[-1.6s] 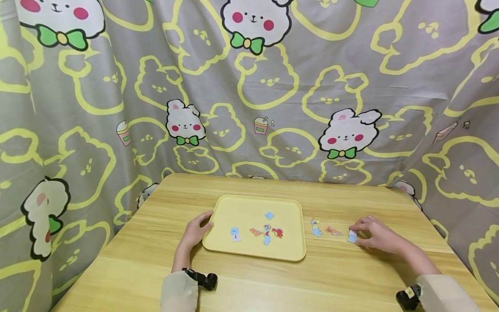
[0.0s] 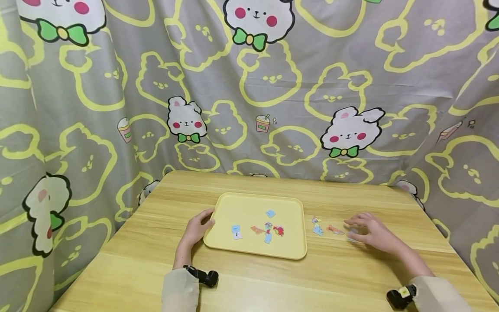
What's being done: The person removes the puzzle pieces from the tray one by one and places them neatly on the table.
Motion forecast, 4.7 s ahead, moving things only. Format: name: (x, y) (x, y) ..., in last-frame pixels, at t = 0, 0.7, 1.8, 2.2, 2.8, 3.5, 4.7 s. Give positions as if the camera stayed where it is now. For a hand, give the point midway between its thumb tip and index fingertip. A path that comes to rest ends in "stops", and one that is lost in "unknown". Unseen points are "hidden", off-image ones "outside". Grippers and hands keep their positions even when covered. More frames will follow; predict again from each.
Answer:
right hand: (348, 230) (331, 228) (296, 227) (288, 230) (282, 233) stops

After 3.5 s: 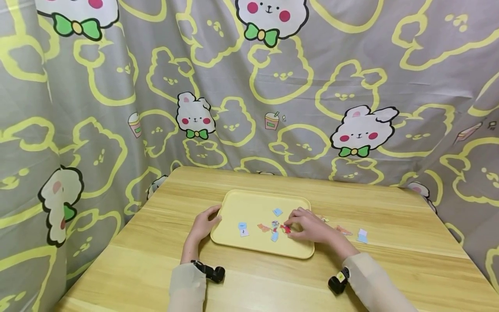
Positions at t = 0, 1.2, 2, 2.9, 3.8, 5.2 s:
red puzzle piece: (287, 230) (288, 230) (287, 221) (294, 221) (309, 223) (330, 225)
right hand: (287, 233) (288, 233) (288, 226) (295, 225) (309, 226) (332, 229)

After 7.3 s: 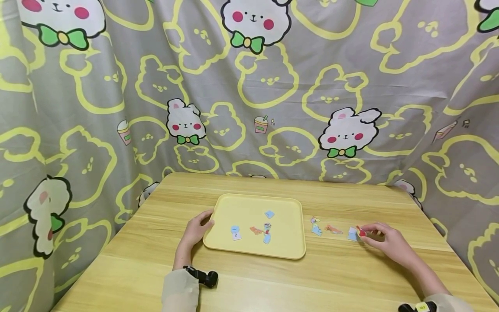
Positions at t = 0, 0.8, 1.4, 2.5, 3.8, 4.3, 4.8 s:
red puzzle piece: (361, 232) (369, 235) (370, 235) (370, 237) hidden hidden (368, 237)
right hand: (364, 236) (372, 239) (372, 241) (372, 242) (351, 233) (335, 230) (311, 228)

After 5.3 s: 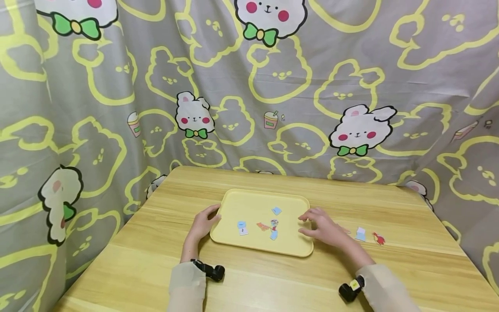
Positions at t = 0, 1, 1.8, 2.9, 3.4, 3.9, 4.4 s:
long blue puzzle piece with red patch: (274, 230) (274, 230) (274, 230) (274, 228) (275, 225) (279, 225) (285, 228)
right hand: (300, 227) (277, 230) (273, 231) (274, 230) (274, 227) (278, 228) (284, 230)

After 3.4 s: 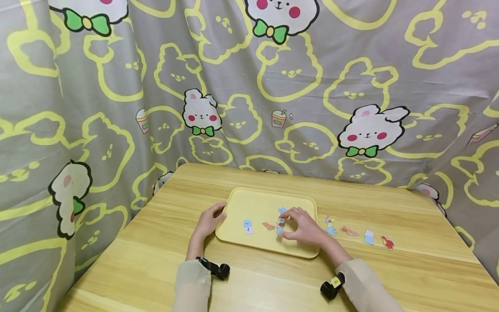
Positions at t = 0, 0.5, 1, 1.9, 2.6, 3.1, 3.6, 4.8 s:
long blue puzzle piece with red patch: (281, 225) (285, 226) (291, 229) (307, 236) (324, 242) (332, 245) (332, 248) (333, 250)
right hand: (280, 227) (284, 229) (291, 231) (307, 237) (325, 243) (333, 246) (332, 249) (333, 250)

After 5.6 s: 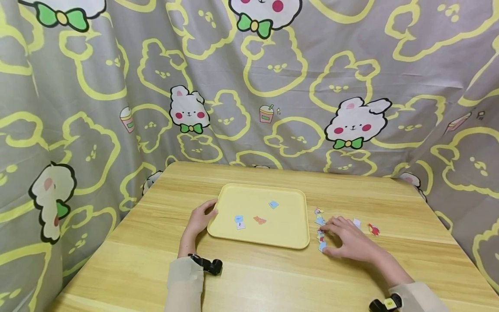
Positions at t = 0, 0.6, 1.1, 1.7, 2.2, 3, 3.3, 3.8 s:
right hand: (322, 240) (316, 226) (301, 219) (287, 214) (280, 212) (273, 208) stops

